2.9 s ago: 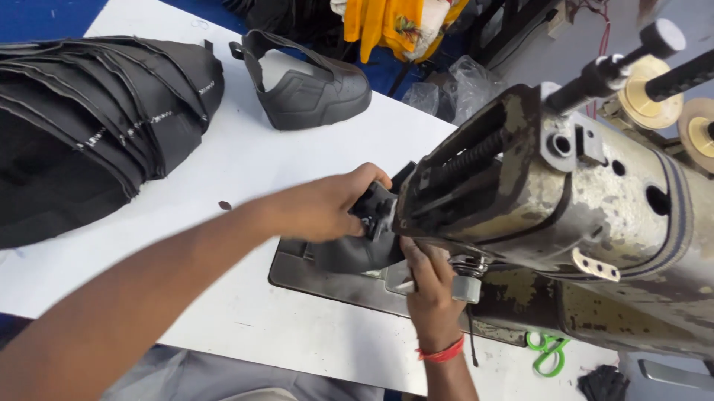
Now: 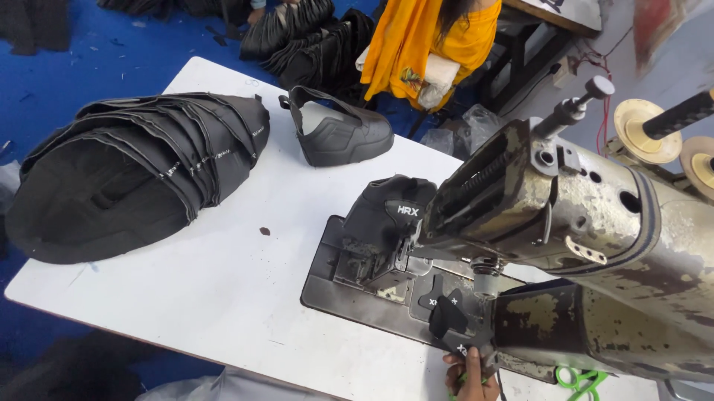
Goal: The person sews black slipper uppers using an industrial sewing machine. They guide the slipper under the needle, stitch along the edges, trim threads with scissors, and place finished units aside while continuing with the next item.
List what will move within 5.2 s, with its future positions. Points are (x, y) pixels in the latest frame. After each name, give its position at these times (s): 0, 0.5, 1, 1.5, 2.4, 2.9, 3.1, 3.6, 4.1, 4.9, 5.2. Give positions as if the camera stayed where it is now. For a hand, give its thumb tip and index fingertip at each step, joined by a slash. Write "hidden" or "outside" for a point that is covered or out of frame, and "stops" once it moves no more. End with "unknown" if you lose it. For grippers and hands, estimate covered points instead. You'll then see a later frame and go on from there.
black slipper upper with heel strap: (100, 203) (100, 203) (111, 202) (175, 241) (346, 346) (403, 362) (416, 368) (415, 367) (406, 367) (398, 371) (396, 370)
black HRX logo patch: (469, 348) (460, 346) (452, 345) (458, 346) (427, 400) (456, 374) (464, 393) (406, 387) (403, 385) (400, 374) (397, 374)
green-handled thread snips: (460, 384) (482, 366) (480, 363) (486, 363) (466, 395) (501, 388) outside outside (459, 400) (466, 361) (464, 360)
left hand: (88, 399)/(70, 397) (44, 253)/outside (74, 234)/(8, 233) unknown
right hand: (473, 350)/(466, 343) (459, 351)/(471, 337) (456, 349)/(466, 335) (469, 349)/(462, 348) (438, 379)/(436, 376) (466, 384)/(464, 377) (475, 388)/(476, 373) (417, 394)/(447, 383) (426, 399)/(448, 384) (411, 374)/(440, 354) (408, 374)/(442, 353)

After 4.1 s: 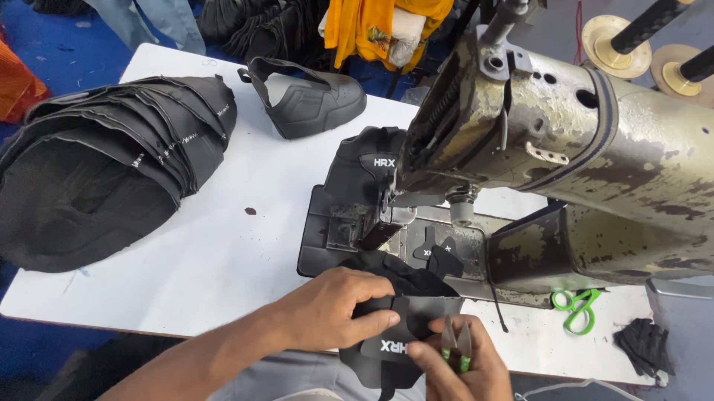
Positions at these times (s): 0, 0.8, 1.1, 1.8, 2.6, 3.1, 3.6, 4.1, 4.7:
black slipper upper with heel strap: (402, 323) (390, 328) (389, 328) (385, 320) (380, 261) (380, 251) (375, 241) (367, 239) (370, 235)
black HRX logo patch: (396, 336) (390, 324) (388, 324) (384, 317) (379, 253) (377, 241) (377, 231) (369, 217) (371, 210)
green-handled thread snips: (455, 345) (452, 302) (451, 302) (448, 301) (434, 225) (439, 215) (434, 218) (429, 220) (430, 224)
left hand: (393, 322)/(383, 311) (384, 311)/(371, 300) (383, 312)/(370, 300) (378, 303)/(366, 293) (374, 225)/(365, 238) (373, 213)/(370, 226) (361, 222)/(372, 214) (353, 204)/(366, 194) (377, 209)/(361, 166)
right hand: (423, 349)/(443, 331) (399, 322)/(427, 301) (396, 323)/(430, 300) (399, 325)/(424, 294) (396, 250)/(420, 218) (389, 232)/(411, 205) (395, 224)/(399, 211) (402, 236)/(394, 214) (396, 239)/(407, 217)

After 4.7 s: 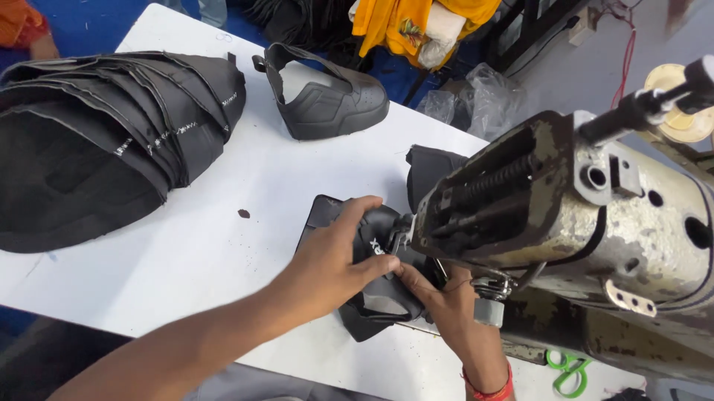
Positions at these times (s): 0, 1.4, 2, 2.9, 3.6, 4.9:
black slipper upper with HRX logo: (433, 173) (433, 173) (433, 173) (433, 173) (433, 173) (321, 157)
black slipper upper with heel strap: (374, 273) (395, 246) (385, 246) (373, 261) (365, 281) (365, 281)
black HRX logo patch: (379, 245) (386, 222) (385, 222) (380, 226) (379, 264) (379, 264)
green-handled thread snips: (442, 271) hidden hidden hidden (508, 345) (351, 243)
left hand: (390, 263)/(379, 205) (385, 241)/(376, 214) (380, 254)/(368, 217) (389, 211)/(373, 214) (294, 254)/(264, 231) (282, 250)/(294, 228)
right hand: (402, 281)/(417, 256) (428, 244)/(429, 224) (428, 231)/(441, 206) (465, 240)/(463, 222) (518, 354)/(493, 332) (336, 246)/(366, 252)

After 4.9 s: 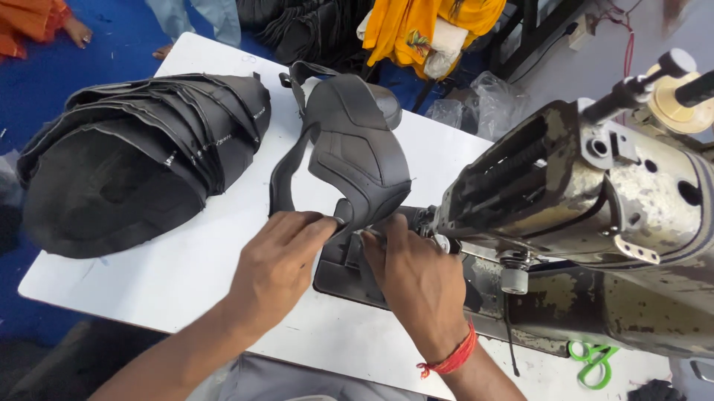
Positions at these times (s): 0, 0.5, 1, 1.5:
black slipper upper with HRX logo: (351, 156) (364, 147) (374, 85) hidden
black slipper upper with heel strap: (385, 247) (385, 247) (385, 247) (411, 246)
green-handled thread snips: (377, 234) (417, 278) (489, 315) (485, 269)
left hand: (317, 241)/(329, 220) (316, 207)/(336, 197) (367, 215)/(364, 174) (403, 270)/(391, 234)
right hand: (364, 237)/(392, 242) (388, 259)/(420, 258) (465, 308)/(462, 299) (456, 266)/(453, 256)

